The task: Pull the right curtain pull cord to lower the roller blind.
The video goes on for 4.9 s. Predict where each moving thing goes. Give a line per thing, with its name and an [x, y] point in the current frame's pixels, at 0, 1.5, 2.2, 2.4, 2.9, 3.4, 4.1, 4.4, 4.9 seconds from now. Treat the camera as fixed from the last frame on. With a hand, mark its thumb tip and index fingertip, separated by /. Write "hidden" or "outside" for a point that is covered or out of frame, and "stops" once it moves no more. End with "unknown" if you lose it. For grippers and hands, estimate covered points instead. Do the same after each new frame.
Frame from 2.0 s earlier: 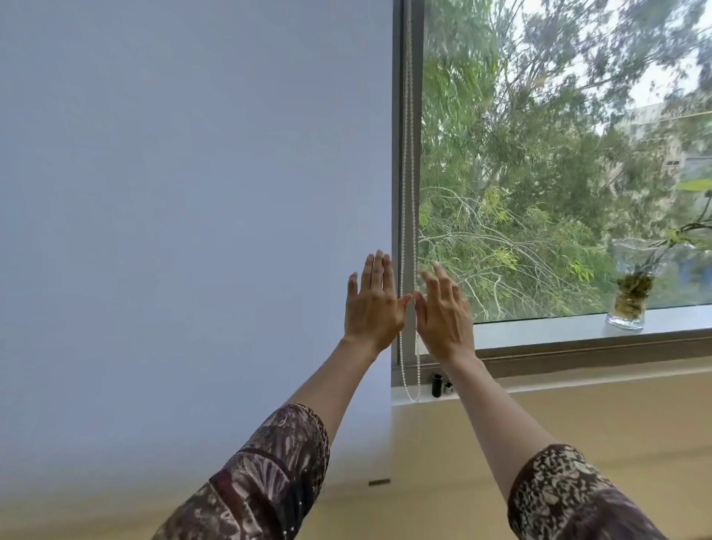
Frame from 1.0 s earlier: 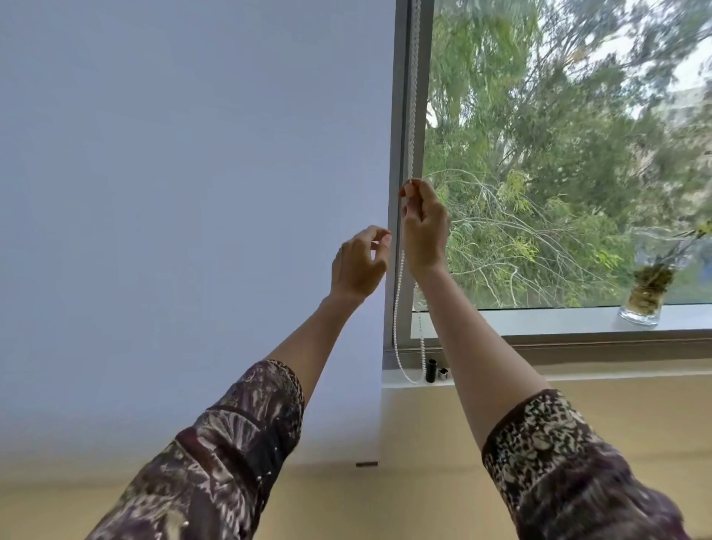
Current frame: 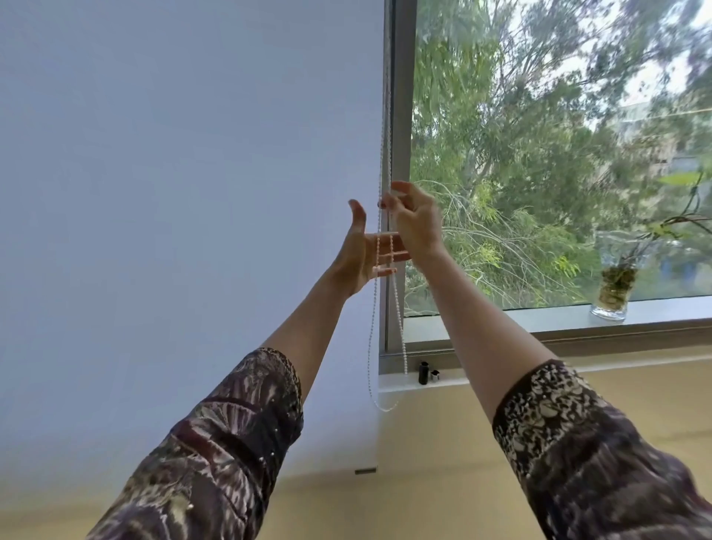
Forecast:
white beaded pull cord: [385, 212] [377, 249] [401, 236] [409, 234] [366, 217] [371, 196] [387, 190] [403, 168] [372, 168]
pale blue roller blind: [189, 245] [110, 235] [86, 219] [83, 216] [68, 205] [40, 192] [25, 158] [16, 138] outside
left hand: [359, 202]/[411, 243] [388, 264]/[368, 277] [417, 305]/[417, 300] [416, 294]/[427, 296] [360, 327]/[379, 331] [354, 385]/[375, 389] [375, 221]/[390, 228] [397, 193]/[405, 196] [357, 278]/[385, 283]
right hand: [387, 196]/[390, 189] [388, 322]/[372, 319] [420, 367]/[406, 373] [417, 386]/[404, 394] [407, 293]/[388, 289] [371, 190]/[344, 198] [388, 354]/[370, 370] [388, 407]/[374, 429] [422, 336]/[384, 342]

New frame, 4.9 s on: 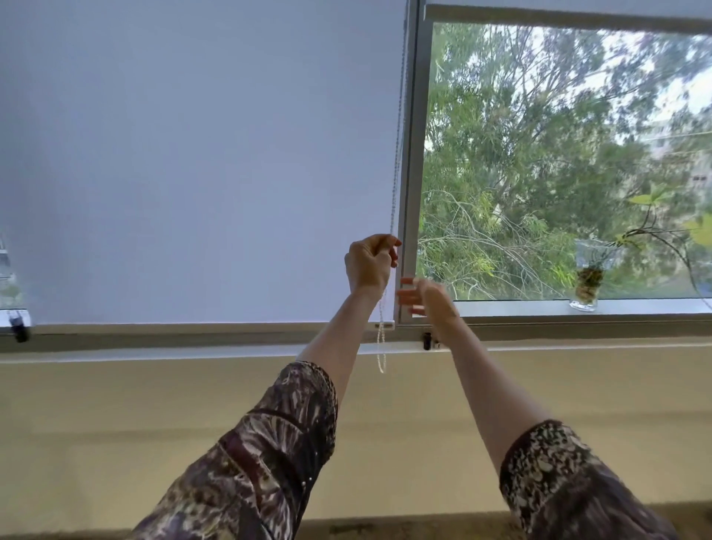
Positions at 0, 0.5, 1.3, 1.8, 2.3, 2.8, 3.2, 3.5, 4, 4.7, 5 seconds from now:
white beaded pull cord: [394, 195] [377, 188] [385, 177] [385, 171] [377, 173] [364, 158] [393, 161] [396, 147] [408, 159] [430, 142] [438, 136]
pale blue roller blind: [202, 165] [169, 151] [155, 121] [179, 108] [167, 112] [114, 73] [113, 44] [128, 21] outside outside outside
left hand: [385, 244]/[398, 246] [381, 277]/[394, 282] [376, 193]/[383, 194] [377, 206]/[390, 206] [364, 261]/[377, 262] [376, 298]/[387, 299] [365, 206]/[380, 215] [388, 193]/[397, 189] [398, 260]/[408, 258] [402, 228]/[414, 237] [436, 163]/[448, 165]
right hand: [416, 276]/[396, 281] [396, 132]/[380, 138] [384, 240]/[369, 244] [377, 291]/[368, 305] [393, 193]/[378, 205] [385, 172]/[365, 178] [376, 242]/[359, 250] [384, 293]/[370, 305] [433, 241]/[414, 249] [439, 179]/[414, 189] [423, 270]/[403, 283]

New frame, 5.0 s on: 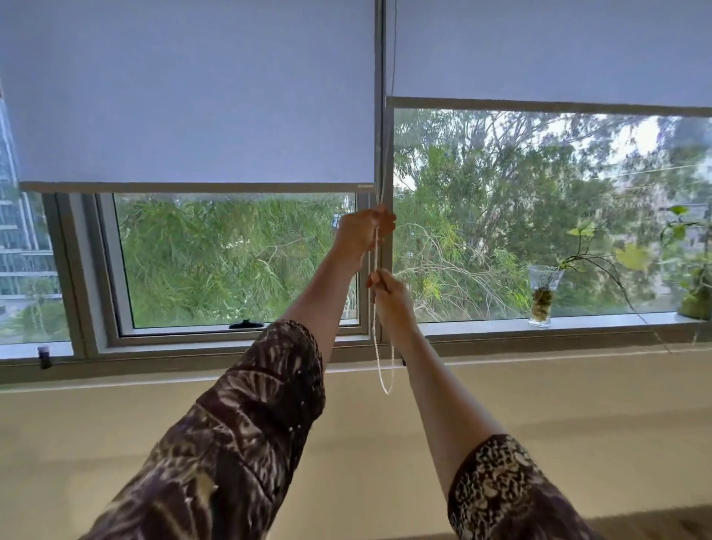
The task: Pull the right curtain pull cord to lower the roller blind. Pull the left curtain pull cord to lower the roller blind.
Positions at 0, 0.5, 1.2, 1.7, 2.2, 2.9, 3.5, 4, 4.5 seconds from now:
white beaded pull cord: [380, 200] [383, 210] [368, 212] [378, 209] [381, 208] [381, 209] [379, 174] [386, 181] [371, 195]
pale blue roller blind: [189, 96] [189, 85] [191, 70] [201, 69] [201, 45] [184, 16] outside outside outside
left hand: [381, 216]/[389, 217] [371, 271]/[379, 272] [388, 327]/[396, 326] [376, 225]/[387, 230] [371, 288]/[381, 286] [374, 261]/[385, 263] [377, 215]/[380, 210] [396, 281]/[405, 266] [368, 210]/[377, 212]
right hand: [377, 283]/[364, 292] [395, 298]/[383, 305] [396, 235]/[383, 242] [377, 297]/[367, 306] [387, 321]/[373, 319] [389, 248]/[377, 254] [377, 297]/[367, 307] [398, 185]/[385, 190] [385, 213]/[372, 216]

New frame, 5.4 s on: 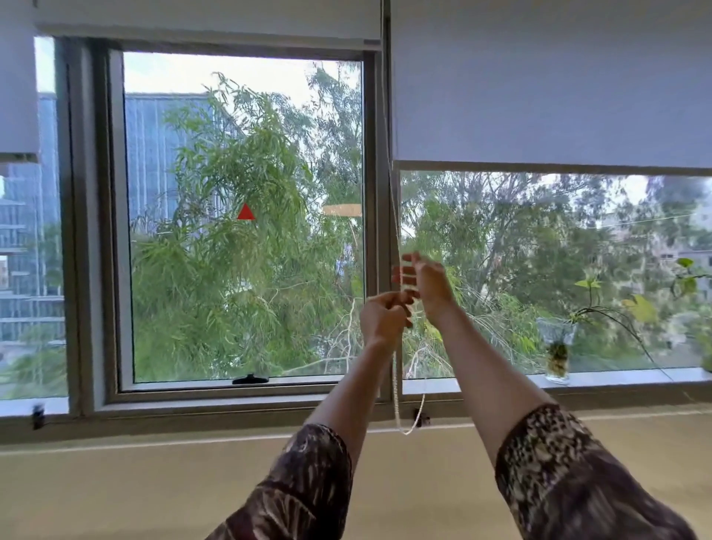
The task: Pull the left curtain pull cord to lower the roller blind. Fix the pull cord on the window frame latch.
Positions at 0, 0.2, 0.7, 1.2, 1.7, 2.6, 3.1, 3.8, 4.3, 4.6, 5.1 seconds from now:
white beaded pull cord: [396, 234] [397, 235] [388, 239] [398, 243] [399, 223] [389, 234] [380, 250] [371, 296] [377, 307] [386, 313] [397, 322]
pale blue roller blind: [208, 22] [208, 17] [220, 16] outside outside outside hidden hidden hidden hidden hidden
left hand: [399, 315]/[410, 303] [407, 327]/[421, 319] [392, 240]/[399, 248] [395, 273]/[400, 266] [402, 328]/[419, 322] [396, 293]/[406, 294] [376, 351]/[390, 349] [368, 381]/[378, 383] [376, 391]/[384, 395] [385, 390]/[395, 391] [396, 396]/[406, 395]
right hand: [416, 254]/[401, 257] [412, 240]/[398, 237] [397, 287]/[382, 286] [403, 331]/[389, 333] [403, 249]/[391, 249] [391, 333]/[379, 336] [385, 383]/[372, 380] [374, 414]/[365, 410] [383, 421]/[374, 416] [395, 414]/[386, 411] [406, 416]/[397, 413]

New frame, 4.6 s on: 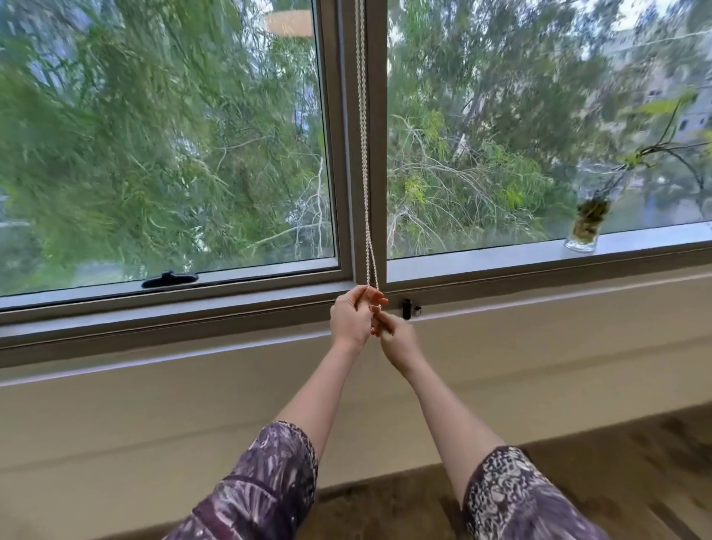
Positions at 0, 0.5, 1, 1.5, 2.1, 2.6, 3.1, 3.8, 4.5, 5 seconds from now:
white beaded pull cord: [365, 167] [382, 183] [378, 197] [379, 212] [380, 219] [387, 217] [392, 223] [394, 223] [421, 221] [436, 218]
short black and silver latch cap: [417, 311] [417, 311] [417, 311] [417, 311] [423, 304] [395, 293] [393, 302] [391, 307] [410, 299] [423, 295]
left hand: [367, 297]/[383, 301] [382, 296]/[397, 296] [375, 285]/[387, 288] [388, 300]/[388, 300] [385, 301]/[382, 296] [390, 303]/[387, 300] [394, 309]/[389, 301] [396, 317]/[393, 311] [399, 313]/[392, 307] [410, 312]/[400, 307]
right hand: [383, 330]/[369, 324] [396, 322]/[384, 318] [402, 307]/[400, 302] [423, 312]/[422, 305] [422, 306]/[424, 301] [396, 296]/[393, 287] [395, 305]/[390, 296] [391, 310]/[396, 295] [406, 305]/[407, 299] [418, 300]/[420, 294]

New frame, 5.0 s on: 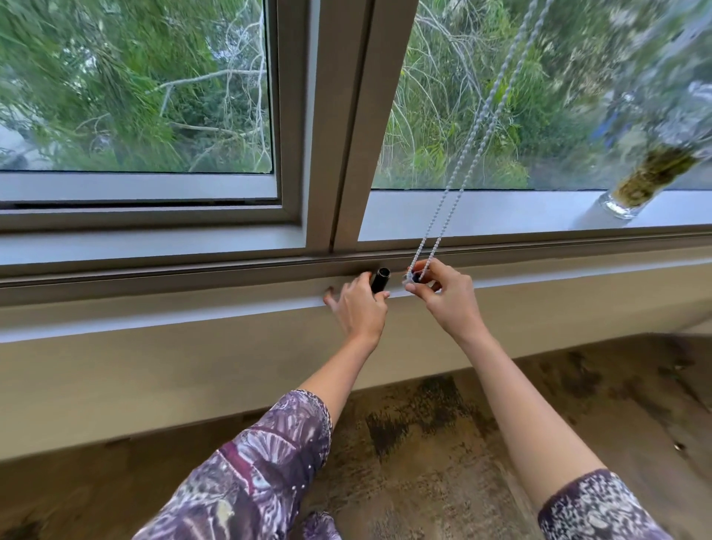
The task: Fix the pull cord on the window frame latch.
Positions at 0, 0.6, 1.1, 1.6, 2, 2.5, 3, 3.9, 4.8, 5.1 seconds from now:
white beaded pull cord: [473, 145] [459, 143] [454, 146] [463, 141] [452, 141] [439, 153] [432, 164] [425, 182] [410, 174] [405, 166]
short black and silver latch cap: [415, 277] [402, 271] [400, 271] [403, 273] [394, 276] [377, 299] [364, 320] [364, 338] [356, 335] [347, 332]
black cylindrical latch body: [379, 281] [378, 284] [375, 282] [372, 284] [370, 289] [355, 308] [344, 326] [343, 344] [339, 344] [333, 342]
left hand: [385, 289]/[372, 276] [390, 287]/[375, 275] [383, 287]/[376, 277] [387, 289]/[372, 274] [382, 294]/[376, 283] [367, 313]/[362, 295] [355, 331]/[354, 309] [353, 348]/[356, 329] [352, 349]/[347, 327] [345, 348]/[346, 328]
right hand: [406, 285]/[410, 276] [397, 278]/[401, 271] [394, 276]/[399, 271] [396, 277]/[404, 273] [387, 281]/[394, 275] [372, 307]/[373, 294] [363, 327]/[364, 312] [364, 345]/[362, 331] [353, 343]/[351, 326] [346, 340]/[344, 332]

